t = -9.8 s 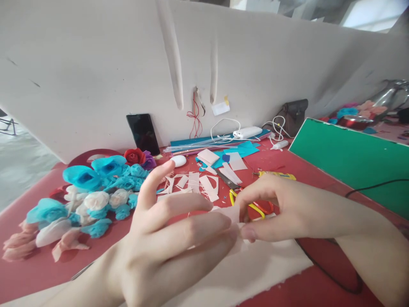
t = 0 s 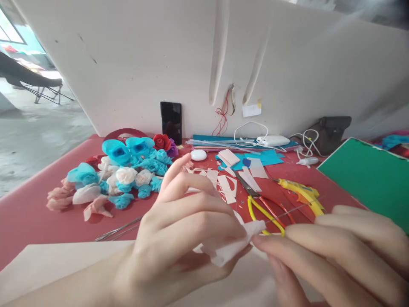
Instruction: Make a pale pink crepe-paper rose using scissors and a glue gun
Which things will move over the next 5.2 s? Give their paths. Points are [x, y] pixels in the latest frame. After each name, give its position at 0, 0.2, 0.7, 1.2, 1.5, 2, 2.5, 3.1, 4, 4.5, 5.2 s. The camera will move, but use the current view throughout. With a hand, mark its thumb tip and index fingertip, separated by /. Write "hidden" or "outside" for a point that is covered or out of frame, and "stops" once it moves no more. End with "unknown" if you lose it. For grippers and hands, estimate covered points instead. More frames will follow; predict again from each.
pale pink crepe-paper rosebud on wire stem: [235, 242] [237, 249] [239, 249] [238, 249] [234, 252] [234, 245] [232, 242] [232, 239] [226, 228] [229, 227] [224, 224]
left hand: [236, 236]/[249, 241] [231, 235]/[249, 246] [225, 227]/[247, 242] [226, 233]/[244, 239] [228, 237]/[244, 236] [236, 235]/[240, 241] [238, 234]/[237, 236] [236, 229]/[234, 226] [241, 234]/[234, 209] [248, 230]/[232, 204] [245, 227]/[228, 198]
right hand: [277, 245]/[260, 244] [281, 245]/[264, 249] [272, 235]/[264, 248] [278, 231]/[264, 239] [278, 250]/[263, 251] [275, 256]/[260, 256] [275, 252]/[260, 252] [281, 222]/[270, 230] [287, 263]/[281, 279] [278, 245]/[288, 235] [277, 249]/[249, 242]

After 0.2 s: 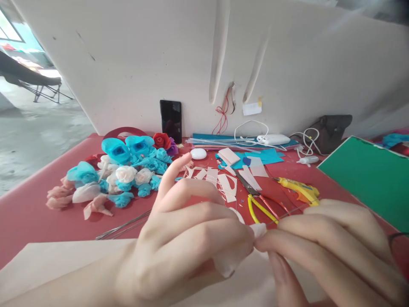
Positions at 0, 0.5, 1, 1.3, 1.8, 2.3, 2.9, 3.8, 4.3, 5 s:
pale pink crepe-paper rosebud on wire stem: [238, 247] [239, 247] [238, 247] [234, 251] [234, 243] [232, 240] [232, 237] [226, 226] [229, 225] [224, 222]
left hand: [231, 233]/[250, 245] [225, 226]/[247, 241] [226, 232]/[245, 237] [228, 236]/[244, 235] [237, 234]/[241, 240] [239, 233]/[237, 235] [236, 228]/[234, 224] [242, 232]/[235, 207] [248, 228]/[233, 202] [245, 225]/[229, 196]
right hand: [282, 244]/[265, 248] [273, 234]/[265, 246] [279, 229]/[264, 237] [279, 249]/[264, 250] [276, 254]/[260, 254] [276, 250]/[260, 251] [282, 220]/[271, 228] [288, 262]/[282, 277] [279, 243]/[289, 234] [278, 248]/[250, 241]

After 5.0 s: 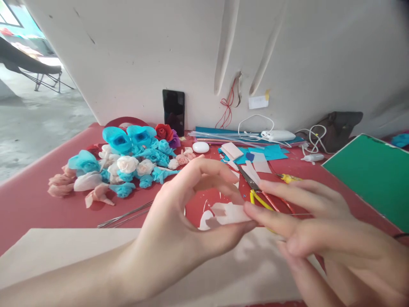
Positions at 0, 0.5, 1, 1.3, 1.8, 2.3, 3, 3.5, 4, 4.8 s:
pale pink crepe-paper rosebud on wire stem: [231, 214] [236, 212] [238, 213] [239, 216] [240, 216] [231, 199] [196, 161] [190, 155] stops
left hand: [254, 218]/[238, 187] [256, 219]/[237, 188] [257, 220]/[237, 187] [260, 221]/[239, 186] [260, 220]/[239, 186] [247, 199]/[227, 180] [208, 159]/[196, 148] [199, 153]/[188, 144] stops

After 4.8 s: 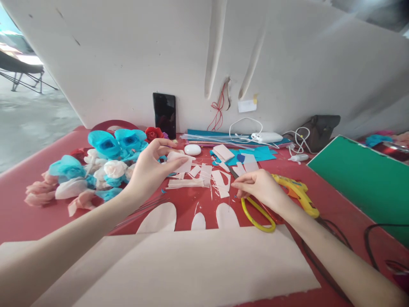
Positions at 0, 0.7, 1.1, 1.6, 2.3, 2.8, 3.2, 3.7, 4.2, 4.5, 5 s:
pale pink crepe-paper rosebud on wire stem: [179, 157] [179, 157] [179, 158] [190, 169] [210, 195] [235, 190] [234, 195] [231, 192] [227, 190] [229, 189] [223, 193]
left hand: [188, 157]/[177, 149] [188, 157]/[178, 148] [188, 157]/[178, 149] [203, 169]/[193, 158] [224, 198]/[216, 177] [208, 179]/[221, 178] [236, 211]/[246, 228] [229, 203]/[231, 230] [228, 214]/[234, 215] [234, 231]/[237, 227] [231, 220]/[237, 209]
right hand: [231, 184]/[232, 188] [233, 197]/[236, 193] [238, 181]/[238, 186] [244, 180]/[238, 176] [227, 206]/[225, 203] [235, 198]/[230, 218] [233, 198]/[230, 222] [231, 205]/[221, 220] [224, 215]/[215, 228] [226, 216]/[219, 236] [225, 214]/[224, 240]

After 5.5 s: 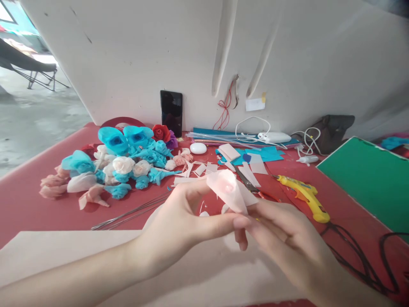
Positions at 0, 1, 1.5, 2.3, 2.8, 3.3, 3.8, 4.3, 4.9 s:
pale pink crepe-paper rosebud on wire stem: [230, 192] [224, 202] [222, 201] [224, 201] [225, 206] [229, 217] [228, 211] [220, 205] [217, 203]
yellow hot glue gun: [304, 193] [304, 193] [304, 193] [304, 193] [304, 193] [304, 193] [304, 193] [304, 193] [325, 187]
left hand: [246, 220]/[244, 228] [250, 222]/[255, 225] [246, 215]/[257, 217] [243, 212]/[251, 215] [249, 217]/[245, 214] [244, 223]/[240, 221] [238, 214]/[239, 218] [230, 206]/[229, 207] [224, 203]/[226, 204]
right hand: [240, 222]/[245, 247] [245, 219]/[248, 240] [244, 213]/[247, 232] [245, 216]/[246, 229] [250, 218]/[271, 235] [248, 221]/[274, 234] [245, 215]/[262, 229] [278, 179]/[282, 188] [315, 192]/[311, 190]

